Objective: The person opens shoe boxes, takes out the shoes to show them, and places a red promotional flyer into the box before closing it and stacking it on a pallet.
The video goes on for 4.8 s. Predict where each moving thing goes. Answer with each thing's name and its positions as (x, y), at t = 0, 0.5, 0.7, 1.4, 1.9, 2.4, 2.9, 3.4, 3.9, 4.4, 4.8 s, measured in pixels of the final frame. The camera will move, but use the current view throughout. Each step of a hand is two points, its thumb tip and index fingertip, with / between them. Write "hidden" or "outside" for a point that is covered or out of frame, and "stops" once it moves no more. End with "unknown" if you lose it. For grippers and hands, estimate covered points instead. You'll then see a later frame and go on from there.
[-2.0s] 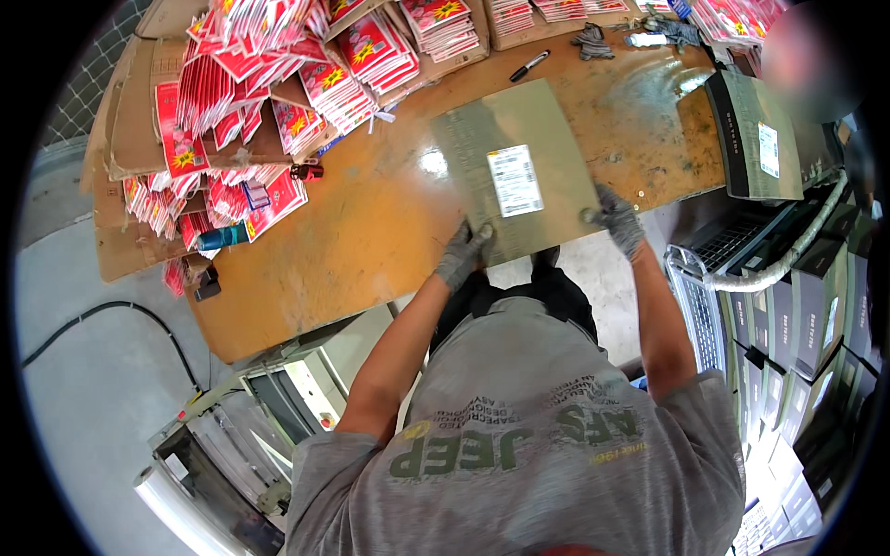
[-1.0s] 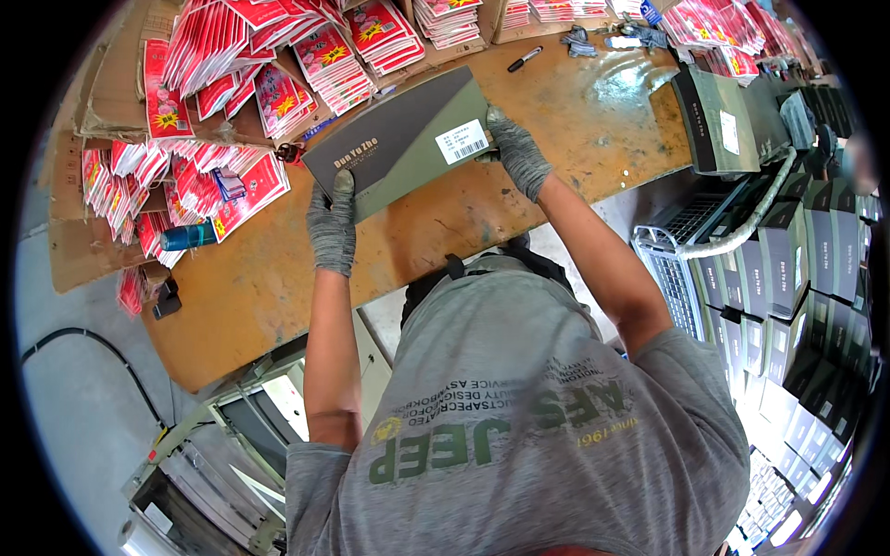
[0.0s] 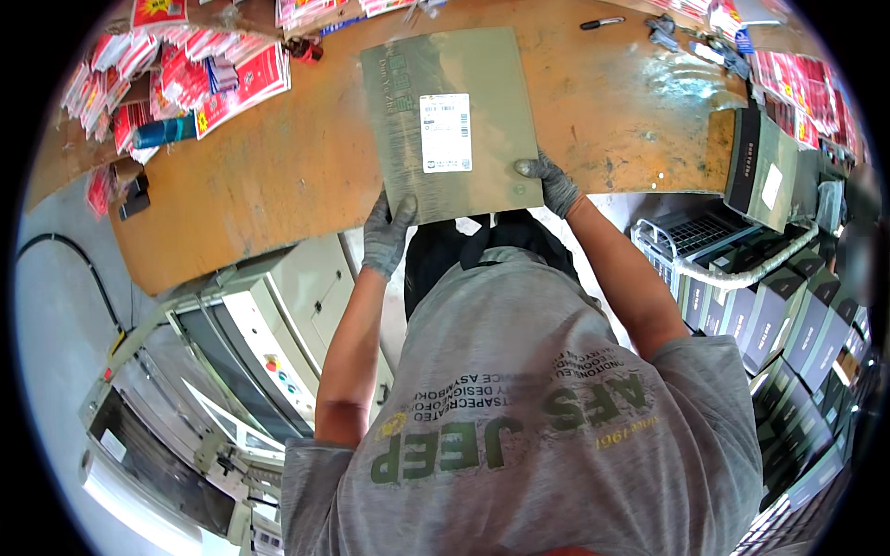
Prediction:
olive green shoe box: (451, 125) (452, 130) (452, 130) (443, 129) (425, 125) (423, 137) (428, 143) stops
black sneaker: hidden hidden hidden hidden (429, 45) (403, 83) (403, 83) (392, 136) (566, 99) (553, 104) (553, 104)
black sneaker with hang tag: hidden hidden hidden hidden (444, 120) (470, 116) (470, 116) (470, 116) (470, 116) (493, 129) (436, 84)
white patterned tissue paper: hidden hidden hidden hidden (403, 125) (434, 156) (342, 162) (347, 162) (359, 155) (371, 151) (349, 176)
left hand: (410, 199)/(399, 179) (416, 201)/(405, 185) (416, 202)/(403, 184) (365, 182)/(382, 164) (305, 82)/(261, 42) (358, 198)/(336, 172) (324, 179)/(324, 171) (334, 176)/(336, 167) (327, 175)/(325, 169) (334, 169)/(334, 163) (375, 175)/(324, 159)
right hand: (520, 169)/(504, 133) (522, 173)/(510, 135) (521, 172)/(510, 135) (558, 105)/(518, 105) (558, 74)/(505, 73) (503, 120)/(509, 112) (484, 155)/(483, 135) (449, 181)/(442, 175) (566, 150)/(567, 147) (473, 122)/(463, 118) (492, 136)/(493, 99)

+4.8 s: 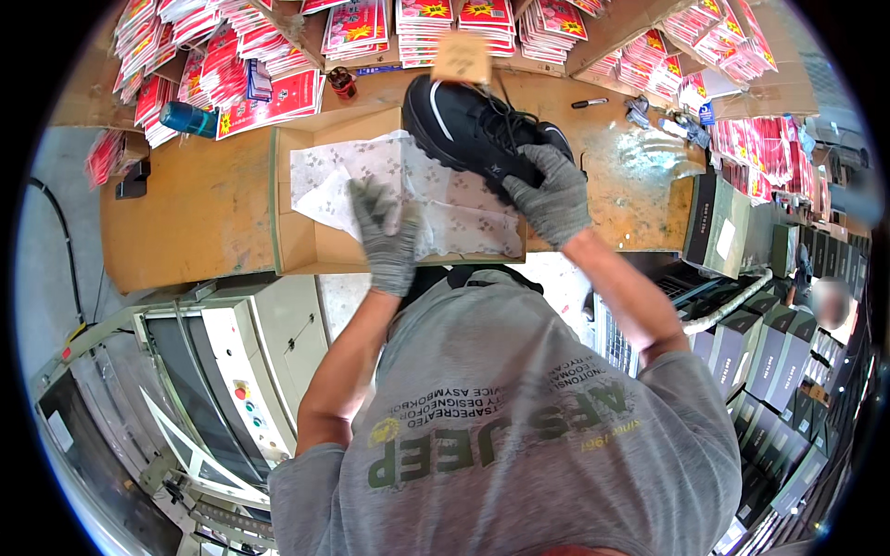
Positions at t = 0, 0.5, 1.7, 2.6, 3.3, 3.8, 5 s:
black sneaker: (555, 142) (555, 142) hidden (551, 188) (589, 190) (591, 213) (603, 185)
black sneaker with hang tag: (477, 135) (468, 145) (633, 137) (463, 193) (486, 179) (488, 189) (435, 131)
white patterned tissue paper: (389, 195) (389, 195) (389, 195) (389, 195) (389, 195) (389, 195) (347, 189)
left hand: (401, 206)/(353, 184) (446, 175)/(449, 137) (612, 205)/(600, 125) (460, 189)/(474, 164) (471, 223)/(475, 182) (495, 238)/(469, 179) (352, 189)/(336, 202)
right hand: (508, 184)/(512, 155) (527, 192)/(558, 163) (657, 219)/(649, 162) (554, 204)/(573, 179) (593, 222)/(588, 187) (580, 258)/(584, 198) (577, 233)/(568, 208)

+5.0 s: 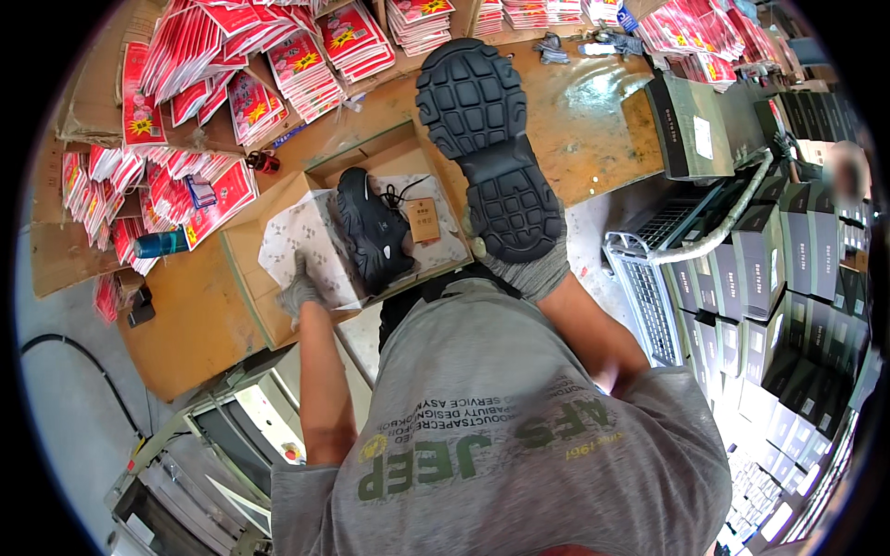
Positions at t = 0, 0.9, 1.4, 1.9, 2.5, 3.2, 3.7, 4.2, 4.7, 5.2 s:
black sneaker: (489, 150) (371, 176) (413, 213) (408, 206) (414, 209) stops
white patterned tissue paper: (309, 247) (383, 234) (371, 223) (361, 227) stops
red promotional flyer packet: hidden hidden hidden hidden hidden hidden (129, 238) (131, 238) (124, 238) (228, 226)
left hand: (308, 247)/(306, 262) (377, 228)/(336, 194) (384, 229)/(337, 199) (331, 161)/(316, 146) (346, 192)/(332, 170) (185, 237)/(176, 233) (159, 207)/(143, 200) (156, 205)/(149, 201) (115, 258)/(117, 255) (229, 292)/(234, 293)
right hand: (496, 209)/(484, 186) (422, 187)/(383, 138) (397, 188)/(384, 154) (409, 202)/(407, 163) (405, 199)/(405, 160) (423, 198)/(415, 154) (429, 201)/(423, 155) (423, 197)/(422, 154) (425, 195)/(414, 152) (369, 183)/(374, 149)

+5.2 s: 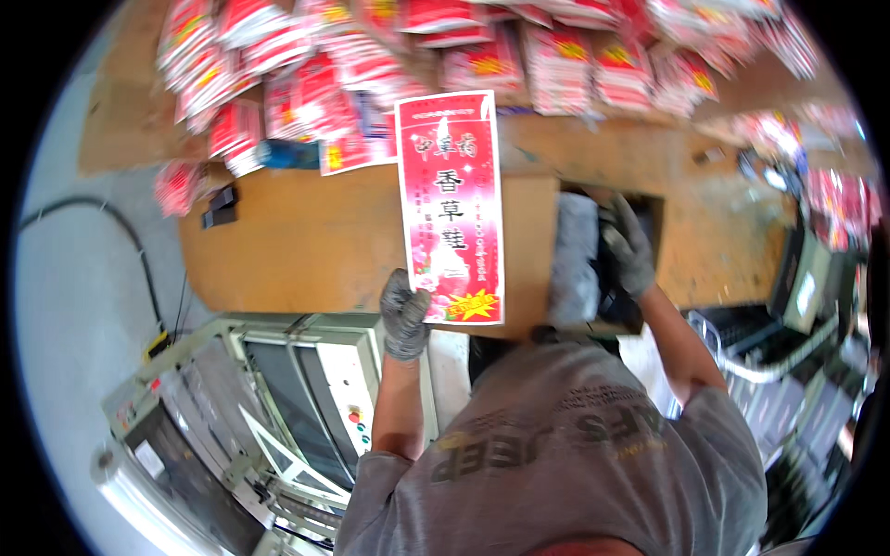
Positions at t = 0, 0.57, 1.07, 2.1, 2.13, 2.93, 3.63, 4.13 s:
olive green shoe box: (584, 257) (564, 256) (597, 257) (604, 267) (600, 264) (621, 253) (621, 253) (608, 264)
red promotional flyer packet: (451, 208) (592, 263) hidden hidden hidden hidden hidden hidden
small red tape dispenser: (477, 130) (477, 130) (477, 130) (477, 130) (477, 130) (595, 266) (541, 210) (481, 130)
left hand: (426, 289)/(424, 286) (492, 325)/(497, 316) (552, 322)/(530, 299) (524, 255)/(507, 242) (518, 248)/(503, 236) (586, 251)/(600, 250) (558, 223)/(542, 199) (492, 144)/(467, 123)
right hand: (607, 236)/(615, 198) (612, 287)/(664, 252) (659, 254)/(643, 242) (635, 259)/(653, 240) (632, 255)/(652, 232) (579, 287)/(599, 257) (606, 306)/(637, 276) (630, 295)/(641, 288)

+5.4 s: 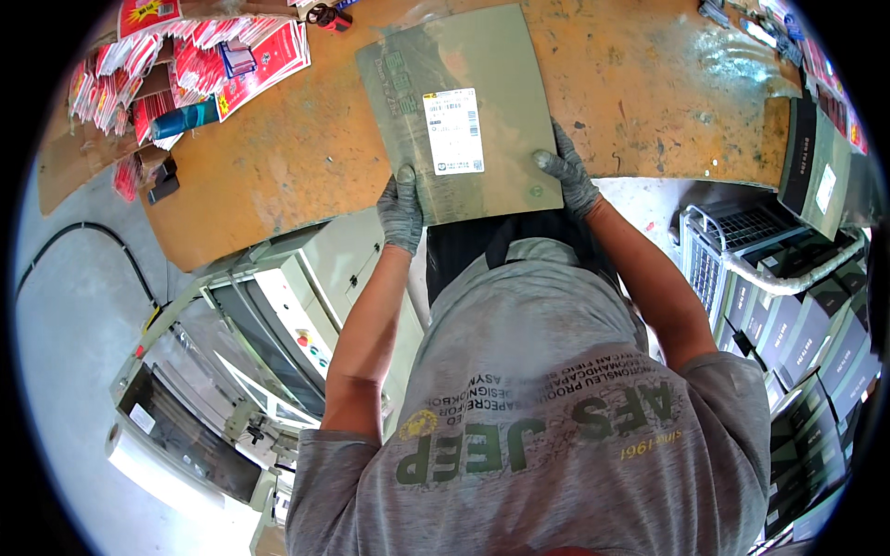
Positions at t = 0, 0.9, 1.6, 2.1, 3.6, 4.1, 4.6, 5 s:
olive green shoe box: (459, 118) (453, 121) (451, 122) (457, 120) (425, 125) (428, 115) stops
tied bundle of red flyer packets: (127, 178) (127, 178) (127, 178) (127, 178) (127, 178) (137, 170) (138, 173) (126, 208)
left hand: (407, 169)/(413, 168) (414, 172)/(416, 163) (415, 170)/(417, 159) (412, 168)/(414, 157) (237, 175)/(236, 163) (135, 192)/(141, 191) (136, 203)/(136, 202) (128, 241)/(126, 239)
right hand: (538, 157)/(535, 117) (548, 159)/(539, 125) (548, 154)/(537, 128) (546, 154)/(537, 122) (523, 155)/(525, 125) (546, 151)/(543, 150) (559, 145)/(551, 147) (551, 144)/(560, 141)

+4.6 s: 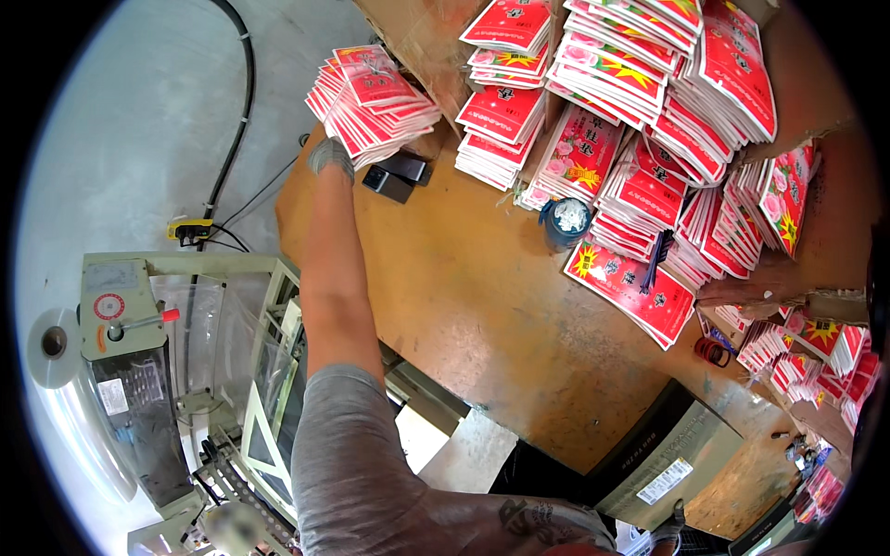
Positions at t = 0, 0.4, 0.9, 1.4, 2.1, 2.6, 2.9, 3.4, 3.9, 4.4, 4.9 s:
olive green shoe box: (665, 456) (665, 456) (665, 456) (665, 456) (665, 456) (665, 456) (665, 456) (646, 438) (640, 420) (630, 405) (698, 453)
tied bundle of red flyer packets: (371, 103) (326, 125) (461, 292) (575, 390) (621, 413) (638, 383) (673, 333) (662, 333) (663, 345) stops
left hand: (332, 127)/(330, 123) (283, 161)/(282, 153) (365, 331)/(377, 317) (491, 373)/(516, 360) (538, 412)/(560, 383) (585, 402)/(600, 375) (638, 338)/(651, 340) (622, 323)/(619, 306) (590, 321)/(564, 315) (597, 426)/(597, 415) (675, 500)/(679, 473)
right hand: (683, 503)/(671, 490) (680, 499)/(676, 488) (585, 397)/(598, 329) (598, 407)/(598, 375) (636, 402)/(617, 401) (649, 372)/(658, 342) (662, 412)/(680, 386) (668, 504)/(685, 497) (665, 484)/(671, 468) (654, 479)/(671, 460) (703, 542)/(710, 514)

